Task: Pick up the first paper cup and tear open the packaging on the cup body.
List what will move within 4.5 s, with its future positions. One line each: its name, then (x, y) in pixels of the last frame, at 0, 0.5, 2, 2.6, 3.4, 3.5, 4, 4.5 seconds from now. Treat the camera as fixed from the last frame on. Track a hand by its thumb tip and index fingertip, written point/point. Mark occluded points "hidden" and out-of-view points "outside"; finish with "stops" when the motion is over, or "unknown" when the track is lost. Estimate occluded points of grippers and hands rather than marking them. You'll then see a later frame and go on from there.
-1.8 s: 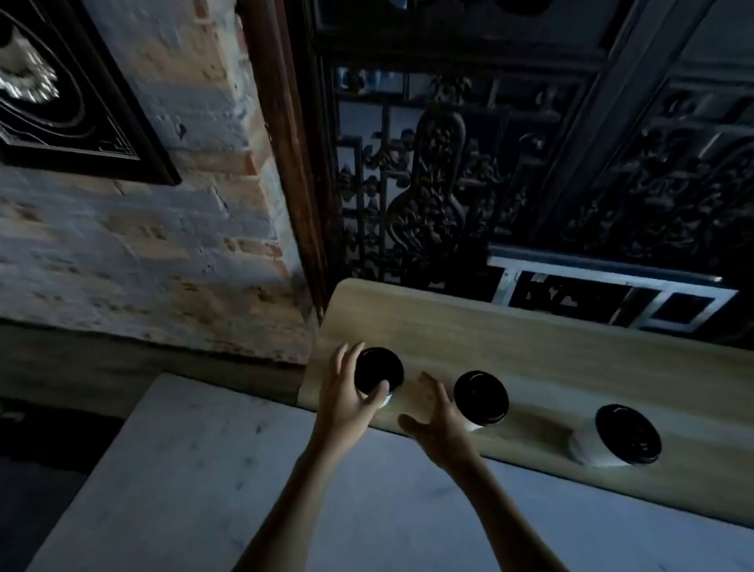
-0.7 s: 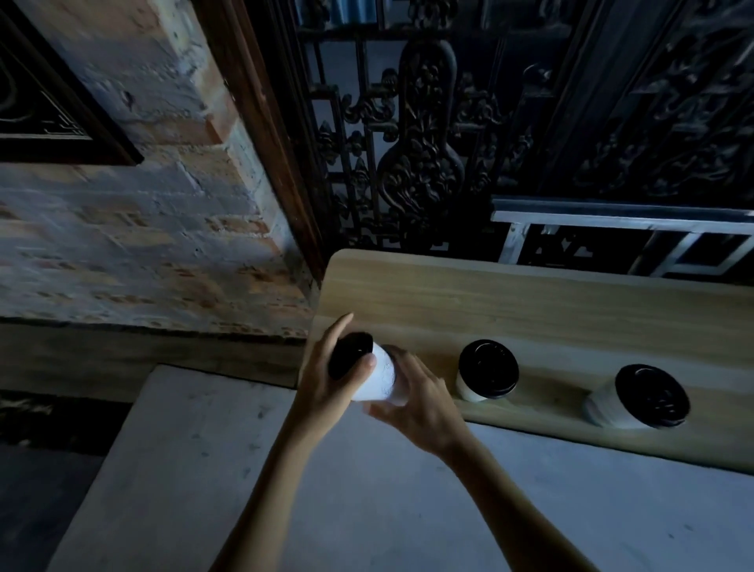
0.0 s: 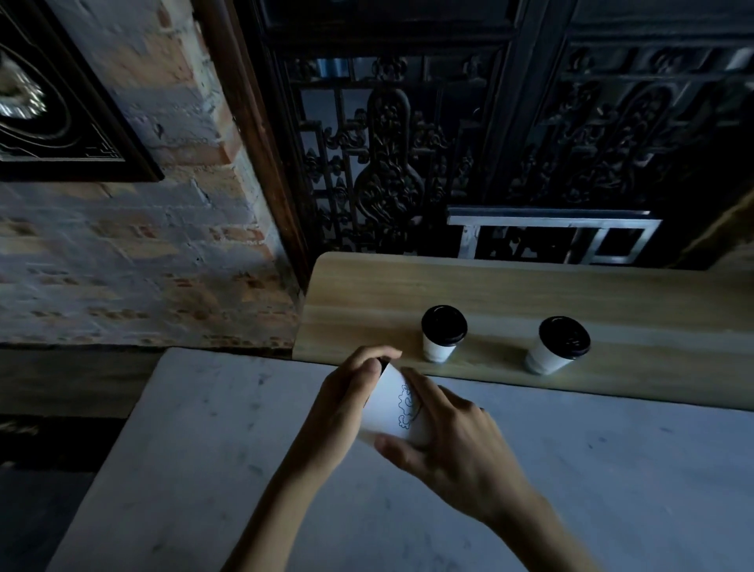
white paper cup with black lid: (395, 407) (426, 432) (447, 486) (452, 491) (453, 493) (449, 454) (479, 398) (475, 386)
left hand: (373, 361)/(403, 355) (398, 377)/(424, 368) (405, 364)/(442, 353) (395, 366)/(436, 353) (389, 363)/(430, 366) (369, 356)/(413, 365) (412, 377)/(462, 367) (426, 381)/(485, 380)
right hand: (378, 439)/(396, 361) (396, 473)/(420, 362) (447, 460)/(419, 439) (454, 470)/(422, 432) (490, 455)/(457, 401) (524, 441)/(478, 375) (478, 408)/(501, 306) (469, 356)/(468, 300)

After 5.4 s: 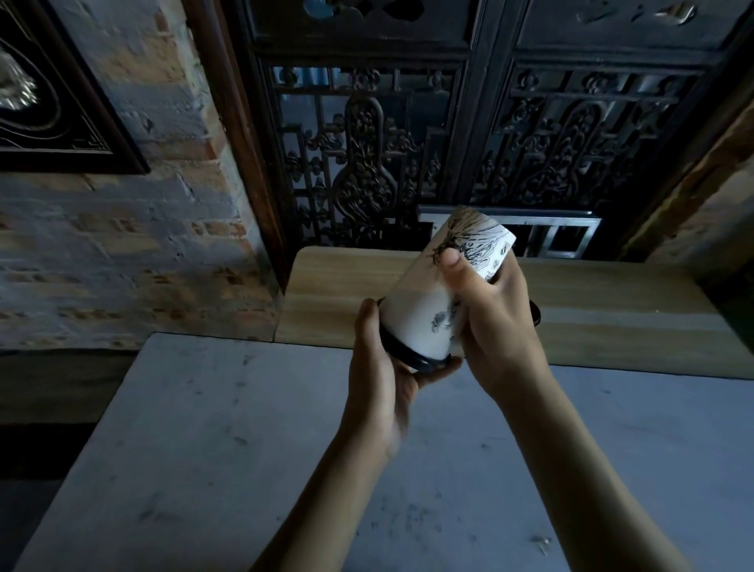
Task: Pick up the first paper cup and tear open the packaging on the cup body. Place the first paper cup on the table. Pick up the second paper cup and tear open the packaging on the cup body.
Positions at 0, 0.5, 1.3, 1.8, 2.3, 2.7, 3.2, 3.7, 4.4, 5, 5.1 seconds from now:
white paper cup with black lid: (443, 291) (441, 291) (424, 307) (388, 331) (373, 368) (348, 415) (344, 434) (344, 442) (345, 454) stops
left hand: (379, 300)/(423, 304) (377, 298)/(426, 311) (374, 296)/(390, 304) (376, 318)/(375, 299) (336, 360)/(348, 348) (314, 405)/(324, 397) (311, 424)/(322, 416) (313, 433)/(325, 423) (305, 416)/(309, 406) (409, 304)/(399, 297) (420, 295)/(406, 287)
right hand: (439, 250)/(444, 246) (441, 246)/(438, 252) (431, 286)/(463, 243) (420, 311)/(407, 290) (398, 361)/(377, 346) (364, 405)/(350, 398) (357, 424)/(346, 418) (357, 436)/(346, 426) (373, 423)/(373, 411) (435, 334)/(440, 325) (431, 330)/(441, 322)

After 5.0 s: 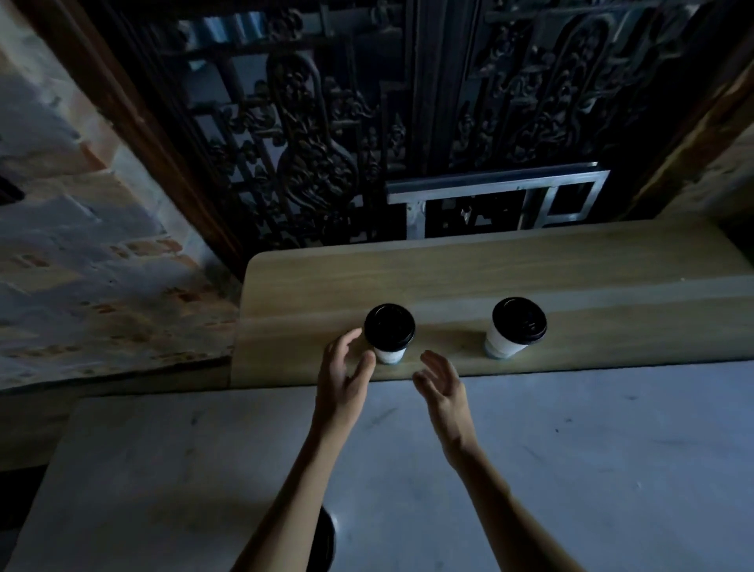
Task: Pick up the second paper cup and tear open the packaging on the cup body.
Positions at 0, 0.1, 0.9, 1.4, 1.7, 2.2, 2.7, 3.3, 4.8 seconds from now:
white paper cup with black lid: (389, 334) (389, 334) (392, 330) (385, 392) (395, 464) (403, 536) outside outside outside
left hand: (373, 350)/(363, 331) (388, 331)/(373, 313) (393, 316)/(376, 293) (367, 368)/(372, 344) (358, 434)/(385, 390) (355, 460)/(391, 426) (363, 506)/(405, 453) (360, 528)/(402, 453) (369, 465)/(414, 457)
right hand: (414, 376)/(422, 353) (410, 367)/(423, 345) (377, 355)/(392, 318) (375, 438)/(383, 341) (370, 528)/(384, 390) outside/(399, 431) outside/(417, 479) outside/(409, 501) outside/(430, 518)

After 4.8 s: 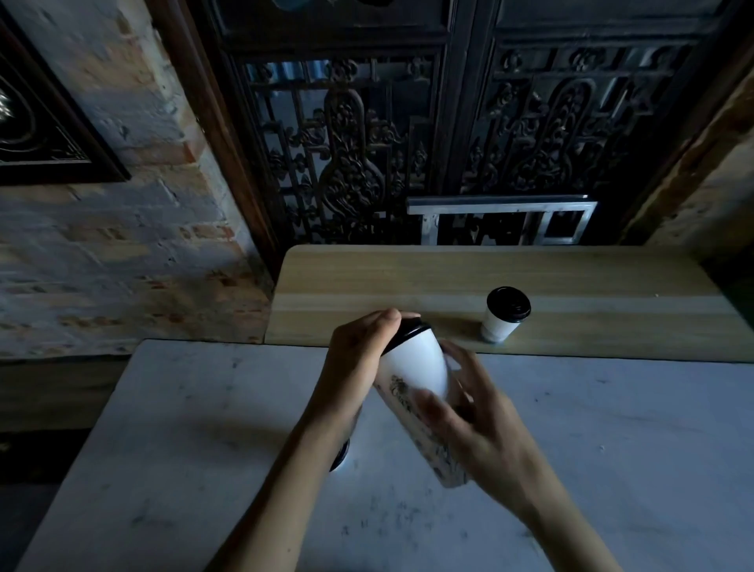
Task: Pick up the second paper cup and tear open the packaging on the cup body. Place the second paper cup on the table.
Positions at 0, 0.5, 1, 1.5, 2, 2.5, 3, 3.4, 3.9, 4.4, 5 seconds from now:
white paper cup with black lid: (424, 399) (437, 410) (448, 360) (459, 338) (465, 329) (477, 320) (482, 317) (484, 319) (448, 337) (444, 377) (432, 431)
left hand: (392, 311)/(419, 316) (386, 311)/(422, 319) (379, 323)/(415, 326) (390, 328)/(441, 335) (402, 327)/(468, 343) (406, 324)/(460, 341) (416, 327)/(460, 334) (418, 335)/(472, 345) (413, 352)/(416, 341) (403, 368)/(422, 360) (400, 431)/(410, 418)
right hand: (419, 391)/(426, 345) (442, 387)/(411, 387) (478, 354)/(494, 300) (491, 274)/(496, 246) (489, 268)/(469, 262) (505, 265)/(471, 265) (492, 271)/(476, 265) (498, 273)/(473, 272) (451, 336)/(495, 276) (459, 387)/(463, 332) (459, 426)/(434, 426)

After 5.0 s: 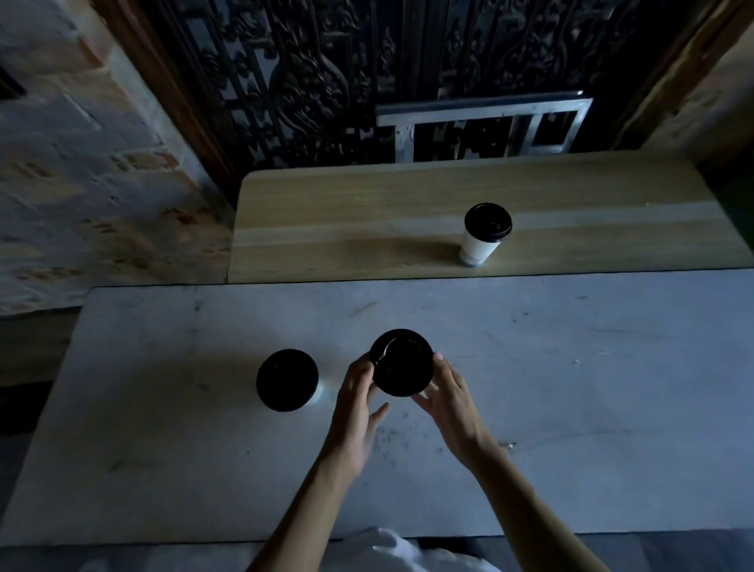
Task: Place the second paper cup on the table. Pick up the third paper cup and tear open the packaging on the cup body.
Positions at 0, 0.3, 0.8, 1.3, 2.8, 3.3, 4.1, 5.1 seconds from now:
white paper cup with black lid: (402, 362) (396, 375) (402, 373) (403, 381) (402, 385) (396, 381) stops
left hand: (370, 364)/(381, 350) (371, 371)/(380, 362) (376, 365)/(387, 356) (378, 368)/(390, 358) (385, 369)/(393, 366) (393, 328)/(387, 308) (502, 222)/(491, 200) (492, 202)/(478, 181)
right hand: (431, 354)/(407, 356) (424, 364)/(405, 369) (429, 358)/(411, 360) (432, 364)/(415, 360) (433, 371)/(416, 369) (452, 356)/(448, 340) (496, 261)/(517, 237) (477, 242)/(481, 215)

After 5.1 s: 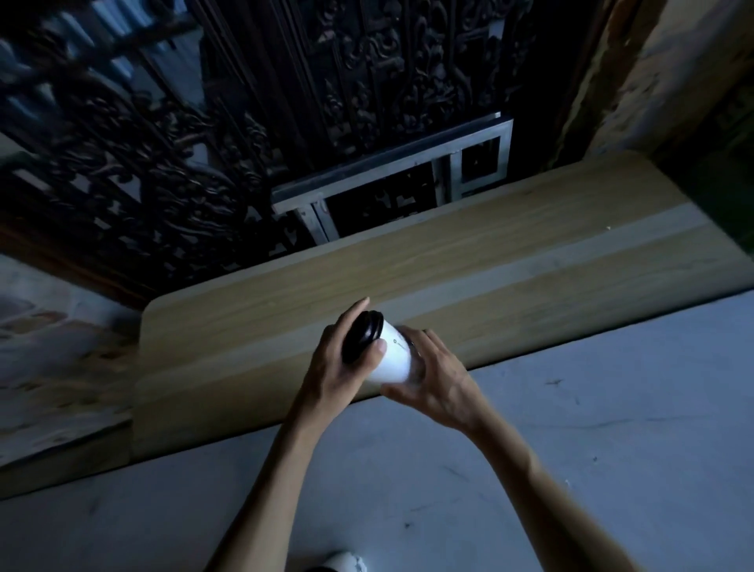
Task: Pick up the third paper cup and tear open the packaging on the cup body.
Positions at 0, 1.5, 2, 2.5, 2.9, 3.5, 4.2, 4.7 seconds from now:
white paper cup with black lid: (385, 351) outside outside outside outside outside outside outside
left hand: (384, 341)/(370, 300) outside outside outside outside/(305, 571) outside/(311, 563) outside/(307, 560) outside
right hand: (383, 387)/(392, 330) outside outside outside outside outside outside outside

